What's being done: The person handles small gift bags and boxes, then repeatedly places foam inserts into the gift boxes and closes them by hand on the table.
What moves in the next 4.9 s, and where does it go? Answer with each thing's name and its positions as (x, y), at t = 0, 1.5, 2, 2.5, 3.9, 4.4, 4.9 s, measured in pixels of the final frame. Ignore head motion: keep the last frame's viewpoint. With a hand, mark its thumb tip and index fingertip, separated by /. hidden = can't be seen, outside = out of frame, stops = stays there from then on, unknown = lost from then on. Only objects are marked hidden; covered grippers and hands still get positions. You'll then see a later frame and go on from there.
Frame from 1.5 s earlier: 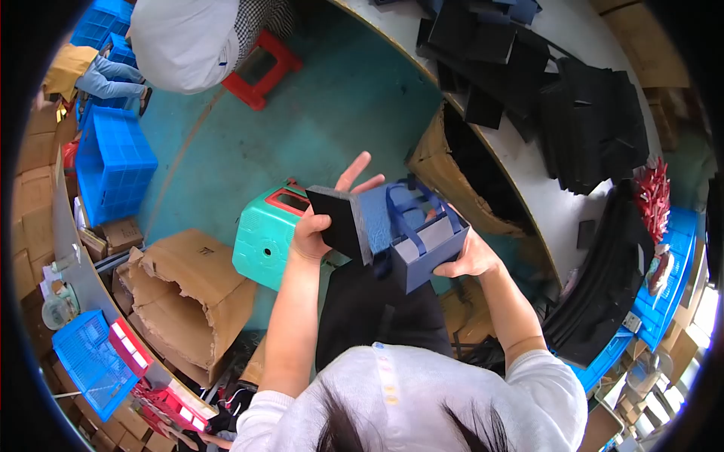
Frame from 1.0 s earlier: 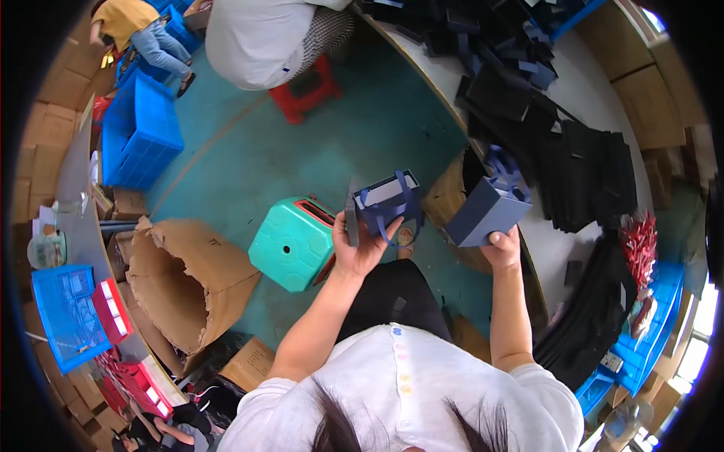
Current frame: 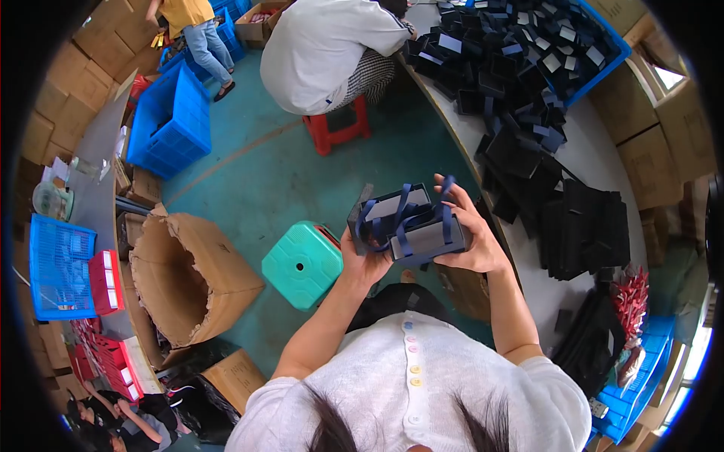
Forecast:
black and grey foam insert: (360, 218) (377, 313) (378, 302) hidden (394, 230) (412, 246) (470, 277)
navy gift bag with ribbon handles: (396, 211) hidden hidden hidden (419, 217) (446, 216) (508, 219)
navy gift bag with ribbon handles: (430, 240) hidden hidden hidden (466, 235) (483, 236) (530, 259)
left hand: (355, 211)/(380, 188) (372, 306)/(381, 312) (375, 296)/(381, 301) (503, 281)/(500, 279) (392, 234)/(404, 210) (417, 255)/(437, 243) (474, 281)/(491, 271)
right hand: (440, 262)/(437, 221) (512, 274)/(506, 279) (521, 315)/(517, 305) (506, 293)/(506, 298) (473, 247)/(482, 222) (493, 248)/(492, 210) (550, 253)/(539, 225)

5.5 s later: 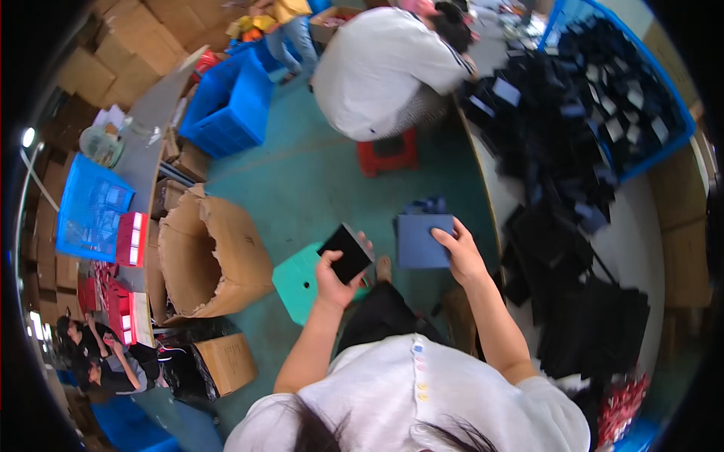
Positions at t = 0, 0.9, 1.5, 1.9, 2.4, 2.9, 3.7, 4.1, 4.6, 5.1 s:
black and grey foam insert: (345, 253) (322, 211) (327, 220) (299, 234) (266, 239) (246, 241) (467, 181) hidden hidden hidden
navy gift bag with ribbon handles: (421, 217) (334, 132) (316, 146) (293, 175) (291, 223) (295, 238) (532, 257) (573, 320) (567, 295) (558, 269)
navy gift bag with ribbon handles: (425, 242) (337, 114) (306, 148) (281, 174) (278, 212) (280, 228) (537, 267) (582, 334) (565, 239) (561, 242)
left hand: (341, 252)/(355, 235) (317, 208)/(324, 203) (322, 218)/(328, 214) (302, 236)/(296, 223) (236, 239)/(271, 219) (247, 231)/(255, 230) (470, 185)/(470, 153) (606, 282)/(614, 252) (567, 236)/(562, 215) (570, 247)/(566, 218)
right hand: (437, 233)/(440, 217) (347, 95)/(334, 107) (314, 149)/(309, 111) (285, 170)/(275, 142) (279, 198)/(266, 195) (287, 220)/(269, 210) (557, 280)/(555, 261) (590, 351)/(591, 336) (583, 248)/(592, 250) (566, 184)/(560, 153)

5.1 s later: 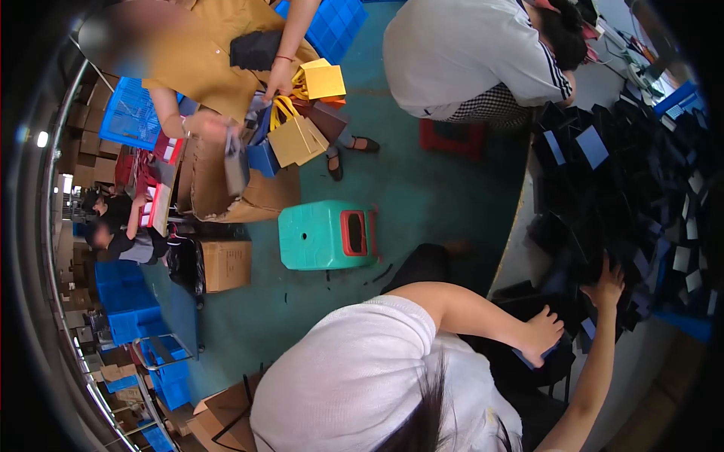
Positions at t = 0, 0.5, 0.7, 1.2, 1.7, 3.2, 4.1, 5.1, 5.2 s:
navy gift bag with ribbon handles: (534, 388) (552, 354) stops
navy gift bag with ribbon handles: (536, 350) (550, 358) (586, 346) (580, 361) (411, 306) (525, 401) (543, 376) (557, 360) (551, 337)
small navy box with black lining: hidden (614, 347) (612, 365) (557, 344) (446, 315) (522, 436) (541, 412) (544, 401) (555, 396)
left hand: (538, 363)/(561, 330) (538, 371)/(575, 340) (568, 361)/(586, 320) (552, 331)/(547, 271) (390, 253)/(380, 232) (564, 364)/(535, 381) (573, 308)/(577, 313) (549, 352)/(560, 337) (557, 336)/(565, 317)
right hand: (592, 289)/(609, 252) (604, 355)/(633, 335) (604, 375)/(617, 362) (533, 337)/(581, 338) (425, 323)/(460, 302) (512, 423)/(542, 433) (530, 397)/(569, 408) (535, 384)/(571, 410) (535, 388)/(584, 404)

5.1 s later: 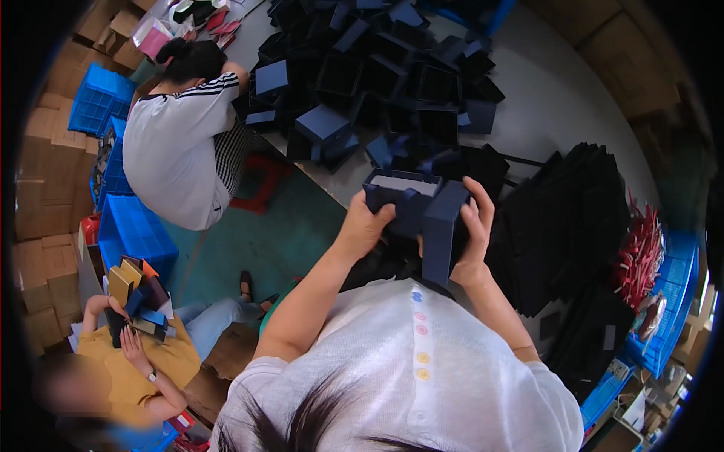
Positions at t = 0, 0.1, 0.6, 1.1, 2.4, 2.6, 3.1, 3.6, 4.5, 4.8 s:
navy gift bag with ribbon handles: (425, 196) (425, 196) (425, 196) (425, 196) (425, 196) (425, 196) (425, 196) (425, 196) (425, 196) (436, 206)
navy gift bag with ribbon handles: (402, 201) (382, 198) (377, 262) (377, 259) (327, 193) (354, 190) (396, 168) (438, 148) stops
small navy box with black lining: (446, 232) (448, 214) (428, 239) (443, 234) hidden hidden hidden hidden hidden hidden
large navy box tray with black lining: (437, 127) (437, 127) (437, 127) (437, 127) (437, 127) (439, 115) (502, 156) (497, 188) (544, 204) (518, 224)
left hand: (398, 206)/(397, 183) (380, 192)/(378, 172) (387, 261)/(399, 214) (389, 257)/(399, 220) (320, 165)/(332, 163) (349, 153)/(359, 156) (483, 126)/(479, 86) (478, 150)/(478, 123) (432, 208)/(423, 161) (433, 240)/(434, 170)
right hand: (428, 233)/(468, 200) (434, 234)/(476, 174) (440, 262)/(441, 202) (444, 260)/(463, 204) (445, 138)/(468, 107) (451, 112)/(468, 94) (533, 137)/(538, 119) (577, 163)/(547, 137) (574, 199)/(566, 187) (549, 208)/(545, 198)

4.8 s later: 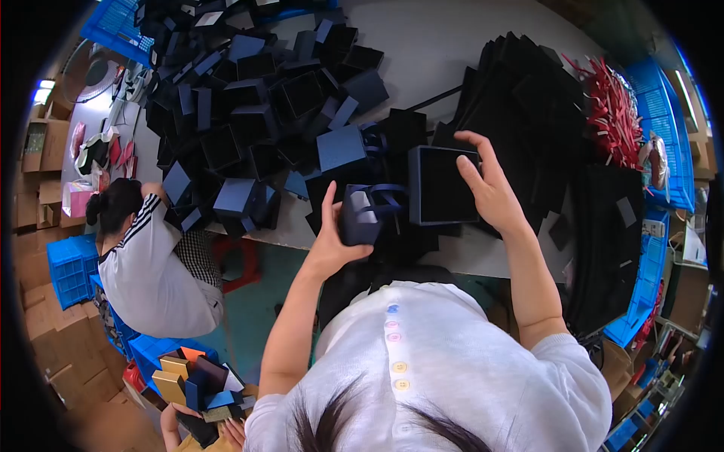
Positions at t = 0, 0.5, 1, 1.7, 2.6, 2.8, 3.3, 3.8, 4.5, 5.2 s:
navy gift bag with ribbon handles: (360, 216) (332, 238) (311, 249) (315, 245) (308, 284) (290, 283) (258, 295) (249, 295) (272, 318) (254, 399)
navy gift bag with ribbon handles: (342, 149) (342, 149) (342, 149) (342, 149) (342, 149) (342, 149) (342, 149) (342, 149) (342, 149) (299, 297)
large navy box tray with black lining: (446, 185) (405, 252) (399, 258) (360, 315) (399, 267) (397, 287) (375, 250) (338, 231) hidden hidden
left hand: (374, 250)/(338, 183) (358, 249)/(306, 210) (347, 248)/(281, 223) (341, 270)/(321, 206) (329, 269)/(324, 218) (311, 260)/(307, 216) (259, 278)/(256, 233) (267, 265)/(254, 234) (270, 264)/(286, 245) (261, 330)/(257, 309)
right hand: (464, 154)/(458, 142) (399, 199)/(384, 208) (377, 220)/(372, 227) (340, 305)/(339, 290) (385, 254)/(383, 239) (388, 279)/(381, 266) (369, 214)/(365, 194) (344, 199)/(343, 190) (307, 229)/(293, 197) (311, 302)/(245, 300)

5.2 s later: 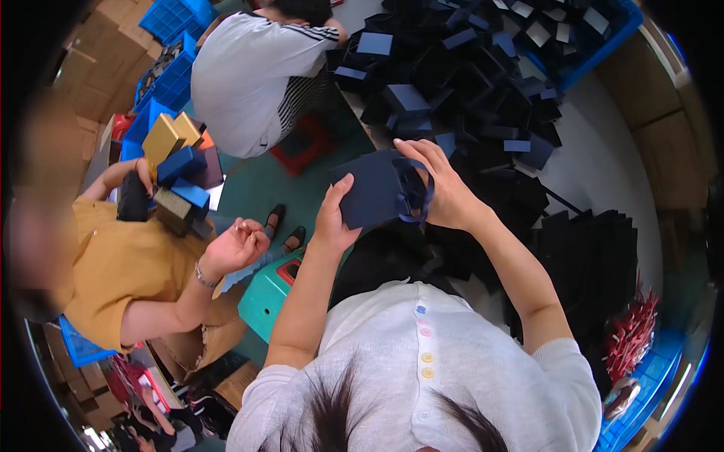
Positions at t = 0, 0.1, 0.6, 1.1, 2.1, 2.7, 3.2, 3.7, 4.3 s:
navy gift bag with ribbon handles: (369, 190) (337, 218) (186, 259) (121, 243) (193, 248) (121, 262) hidden hidden hidden
navy gift bag with ribbon handles: (409, 194) (396, 199) (312, 218) (260, 232) (233, 255) hidden hidden hidden hidden
black foam square: hidden hidden hidden hidden hidden hidden hidden (522, 129) (553, 81)
small box with white side: hidden hidden hidden hidden hidden hidden hidden outside (520, 11)
left hand: (356, 178)/(364, 165) (353, 199)/(350, 172) (293, 249)/(268, 207) (250, 247)/(269, 245) (230, 268)/(233, 247) (408, 173)/(409, 166) (461, 101)/(469, 98) (516, 6)/(516, 5) (511, 20)/(506, 13)
right hand: (416, 207)/(400, 142) (407, 219)/(384, 155) (336, 223)/(325, 170) (277, 207)/(273, 205) (223, 254)/(209, 223) (494, 210)/(505, 198) (485, 164)/(511, 151) (515, 136)/(535, 133) (543, 81)/(559, 85)

